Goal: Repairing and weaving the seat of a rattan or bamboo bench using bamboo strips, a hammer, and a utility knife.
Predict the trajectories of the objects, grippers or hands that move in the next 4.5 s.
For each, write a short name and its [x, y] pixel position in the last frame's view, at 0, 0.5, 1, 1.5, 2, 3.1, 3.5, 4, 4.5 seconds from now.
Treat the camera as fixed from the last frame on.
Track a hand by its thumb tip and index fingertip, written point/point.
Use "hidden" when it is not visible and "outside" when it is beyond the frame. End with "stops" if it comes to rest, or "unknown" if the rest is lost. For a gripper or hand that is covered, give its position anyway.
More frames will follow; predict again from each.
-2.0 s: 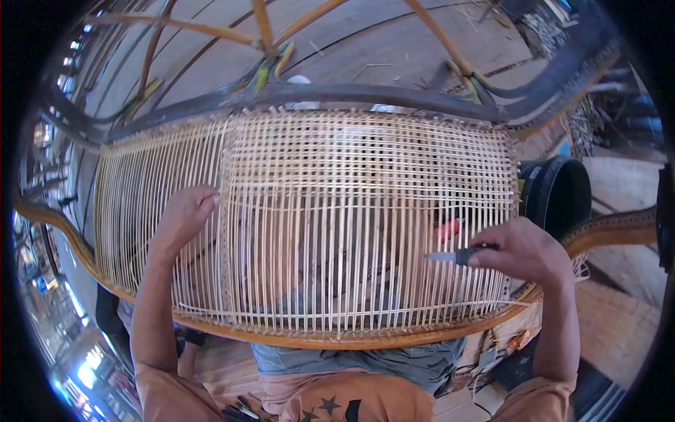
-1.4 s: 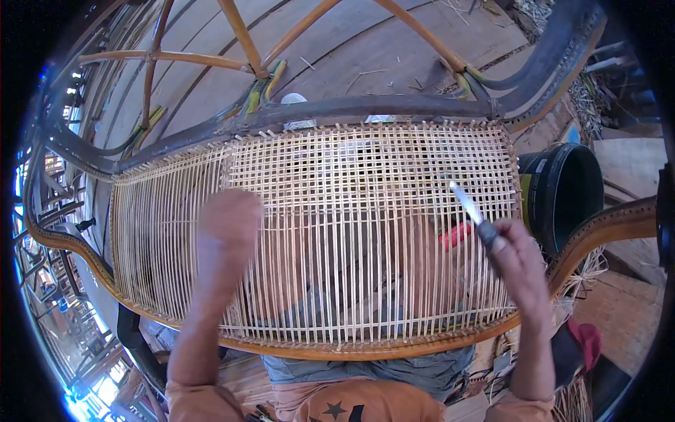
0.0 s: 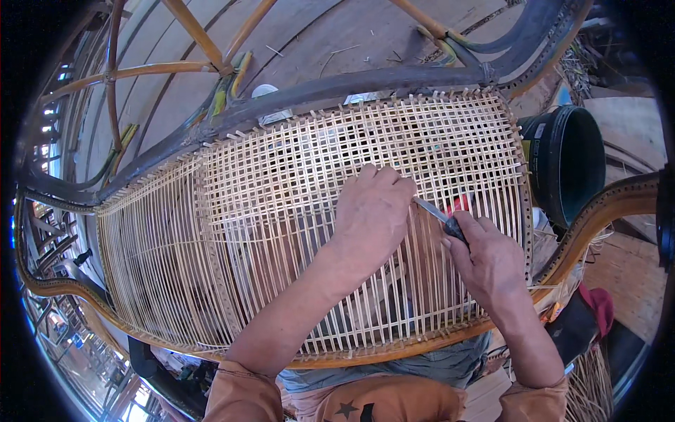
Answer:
black-handled knife: [446, 220] [476, 235] [466, 213] [483, 216] [493, 247] [534, 209] [498, 238] [427, 233] [430, 219]
left hand: [394, 198]/[407, 189] [442, 300]/[447, 263] [455, 288]/[455, 239] [452, 289]/[454, 240] [426, 280]/[419, 234] unknown
right hand: [452, 241]/[461, 220] [476, 255]/[483, 232] [470, 235]/[479, 211] [487, 235]/[493, 214] [504, 267]/[513, 245] [546, 212]/[550, 204] [513, 240]/[521, 233] [438, 231]/[447, 225] [446, 236]/[448, 225]

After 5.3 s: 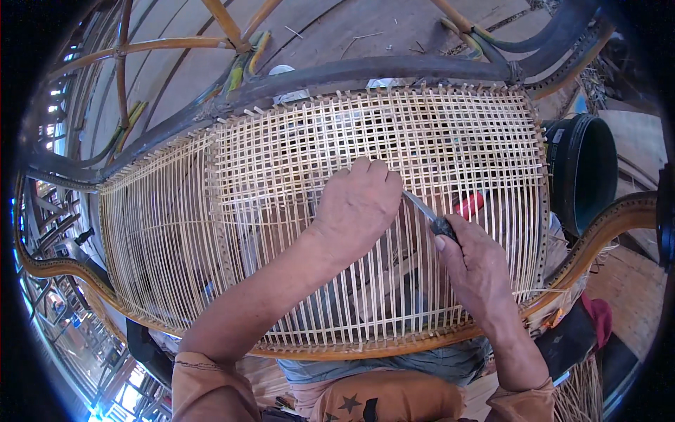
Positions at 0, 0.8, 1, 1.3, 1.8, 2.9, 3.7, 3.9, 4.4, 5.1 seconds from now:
black-handled knife: [435, 219] [520, 215] [519, 212] [516, 205] [529, 211] [475, 200] [474, 198] [477, 198] [497, 198] [511, 212]
long thin rattan weaving strip: [280, 223] [315, 216] [316, 217] [305, 221] [311, 218] [291, 218] stops
left hand: [383, 197]/[384, 190] [477, 174]/[487, 172] [477, 172]/[484, 172] [475, 171]/[480, 176] [488, 177]/[495, 174] [409, 197]/[409, 174] [420, 178]/[426, 172] [417, 171]/[428, 170] [445, 173]/[456, 167] [466, 267]/[466, 226]
right hand: [443, 238]/[448, 223] [526, 237]/[531, 217] [524, 232]/[530, 215] [521, 227]/[528, 211] [534, 230]/[541, 221] [481, 220]/[486, 201] [486, 214]/[488, 200] [489, 215]/[491, 200] [506, 214]/[510, 205] [519, 227]/[520, 212]

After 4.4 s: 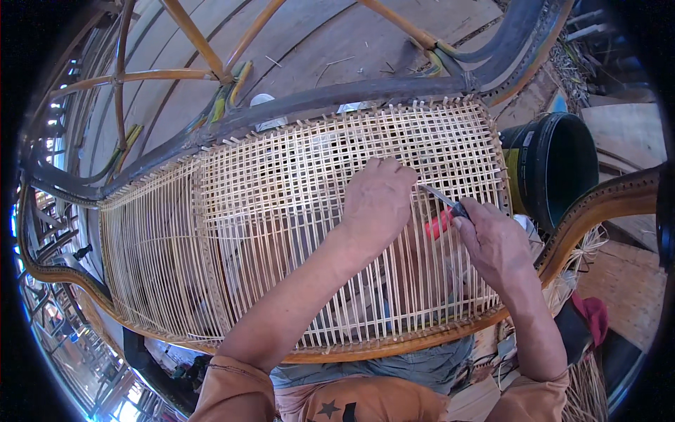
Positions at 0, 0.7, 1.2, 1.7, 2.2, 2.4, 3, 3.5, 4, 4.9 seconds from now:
black-handled knife: [452, 206] [466, 218] [457, 213] [463, 220] [467, 233] [463, 240] [481, 229] [381, 250] [341, 241] [356, 238]
long thin rattan weaving strip: [266, 233] [267, 234] [267, 234] [267, 234] [267, 234] [267, 234] [267, 234] [267, 234] [246, 236] [254, 236]
left hand: [399, 187]/[410, 180] [428, 274]/[425, 235] [430, 283]/[424, 237] [437, 263]/[427, 216] [435, 282]/[425, 235] [431, 289]/[422, 241] [401, 293]/[392, 250] [329, 284]/[320, 257] [293, 222]/[295, 212] [307, 220]/[310, 213]
right hand: [461, 220]/[467, 211] [475, 232]/[477, 217] [469, 223]/[467, 211] [469, 237]/[473, 215] [473, 249]/[476, 226] [470, 257]/[475, 233] [482, 253]/[492, 224] [391, 272]/[395, 241] [342, 257]/[354, 247] [358, 252]/[369, 249]

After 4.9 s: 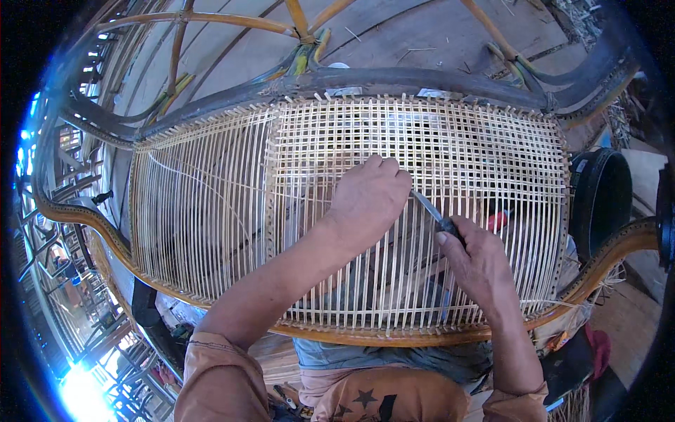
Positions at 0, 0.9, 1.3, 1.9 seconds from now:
black-handled knife: [441, 220] [462, 216] [467, 219] [376, 215]
long thin rattan weaving strip: [322, 202] [332, 201] [323, 198] [283, 190]
left hand: [392, 193]/[396, 188] [410, 193]/[413, 187] [386, 206]/[392, 197] [335, 193]/[338, 186]
right hand: [442, 235]/[450, 234] [465, 231]/[473, 230] [459, 239]/[473, 228] [378, 229]/[395, 230]

